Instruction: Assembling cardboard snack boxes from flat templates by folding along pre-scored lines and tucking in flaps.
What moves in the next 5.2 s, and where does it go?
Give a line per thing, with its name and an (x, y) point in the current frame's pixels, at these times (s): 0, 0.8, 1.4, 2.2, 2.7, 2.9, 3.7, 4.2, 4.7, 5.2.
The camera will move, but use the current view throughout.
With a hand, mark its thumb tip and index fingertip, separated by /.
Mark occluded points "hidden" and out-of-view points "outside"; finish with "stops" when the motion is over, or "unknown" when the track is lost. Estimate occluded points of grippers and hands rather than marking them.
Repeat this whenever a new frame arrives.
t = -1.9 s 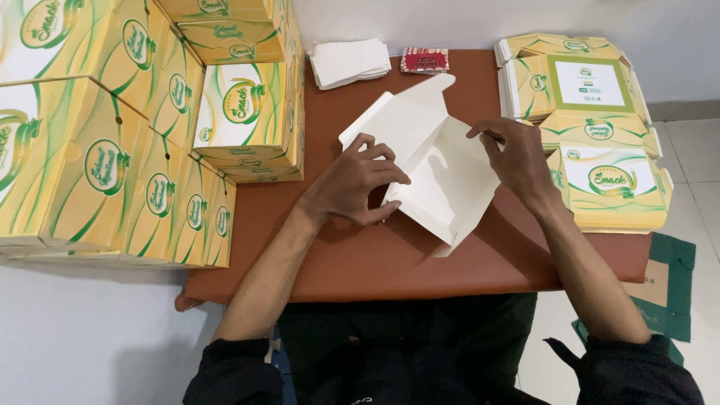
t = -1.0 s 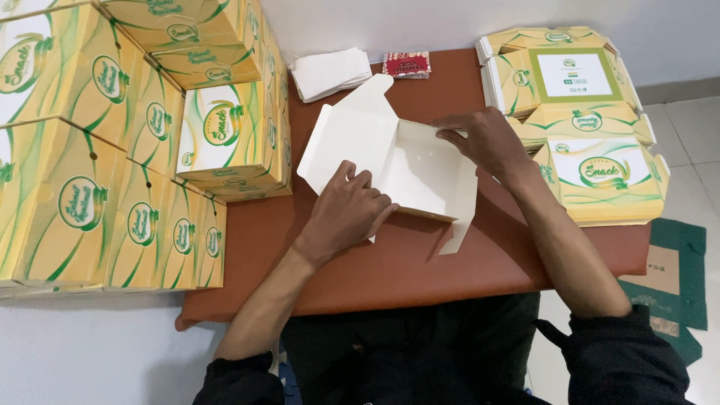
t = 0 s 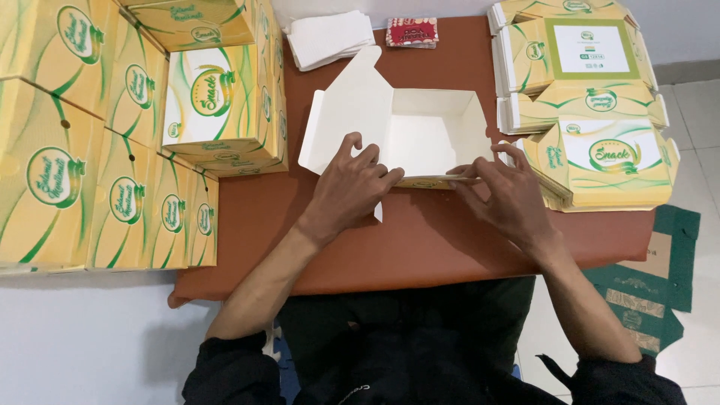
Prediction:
yellow cardboard snack box: (419, 135) (418, 134) (419, 133) (420, 132) (419, 132) (417, 132) (418, 131) (412, 157) stops
left hand: (385, 174)/(396, 171) (393, 174)/(400, 167) (392, 179)/(394, 170) (401, 162)/(408, 146) (414, 181)/(430, 156) (421, 183)/(431, 158) (385, 177)/(413, 165) (373, 159)/(372, 165) (370, 161)/(375, 163) (371, 161)/(370, 171)
right hand: (455, 185)/(463, 182) (446, 184)/(453, 172) (438, 186)/(443, 172) (437, 183)/(439, 164) (430, 177)/(442, 164) (423, 181)/(445, 164) (461, 134)/(462, 101) (416, 314)/(395, 306) (397, 399)/(373, 396) (437, 32)/(424, 15)

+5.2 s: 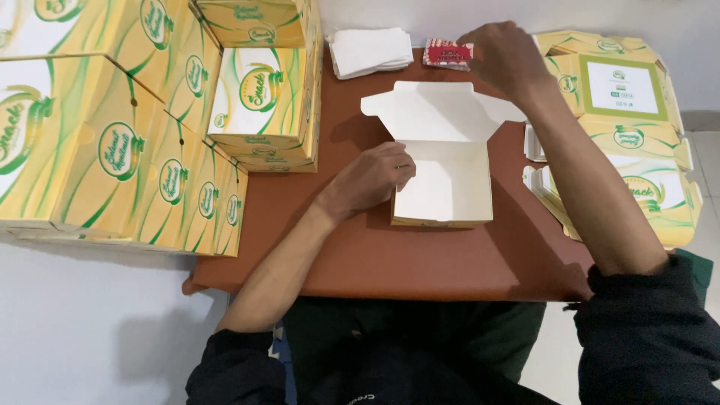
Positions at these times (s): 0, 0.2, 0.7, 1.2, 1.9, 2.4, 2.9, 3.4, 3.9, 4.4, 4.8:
yellow cardboard snack box: (441, 171) (439, 171) (441, 172) (446, 173) (447, 170) (447, 170) (448, 171) (451, 173) (441, 166) (441, 153) (435, 140)
small red card with white back: (448, 53) (448, 53) (444, 50) (447, 127) (437, 175) (437, 175) (437, 175) (437, 175) (437, 175) (437, 175) hidden
white paper napkin: (371, 49) (371, 49) (371, 49) (371, 49) (371, 49) (361, 52) (421, 74) (460, 173) (478, 145) stops
left hand: (401, 173)/(400, 182) (403, 174)/(401, 180) (403, 174)/(402, 182) (405, 170)/(402, 183) (401, 175)/(399, 182) (401, 173)/(400, 180) (404, 177)/(402, 181) (401, 173)/(398, 186) (375, 125)/(389, 104) (369, 113)/(370, 92) (386, 119)/(386, 97)
right hand: (473, 59)/(461, 43) (460, 67)/(453, 52) (455, 56)/(449, 56) (460, 139)/(458, 136) (411, 65)/(400, 52) (374, 58)/(373, 57) (442, 54)/(434, 33) (447, 163)/(440, 154) (515, 90)/(520, 80) (512, 105)/(526, 64) (500, 125)/(506, 93)

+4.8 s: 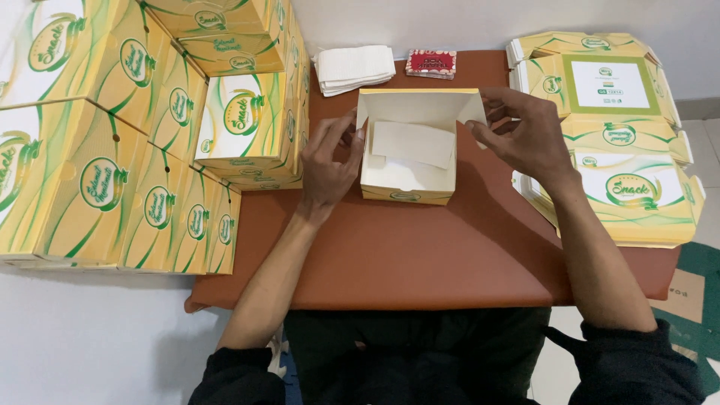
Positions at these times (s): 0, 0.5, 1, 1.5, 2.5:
left hand: (359, 130)/(357, 108) (358, 140)/(361, 104) (351, 136)/(358, 99) (363, 149)/(367, 113) (380, 158)/(398, 138)
right hand: (476, 127)/(478, 95) (456, 126)/(454, 97) (454, 124)/(450, 97) (447, 124)/(443, 102) (422, 163)/(406, 145)

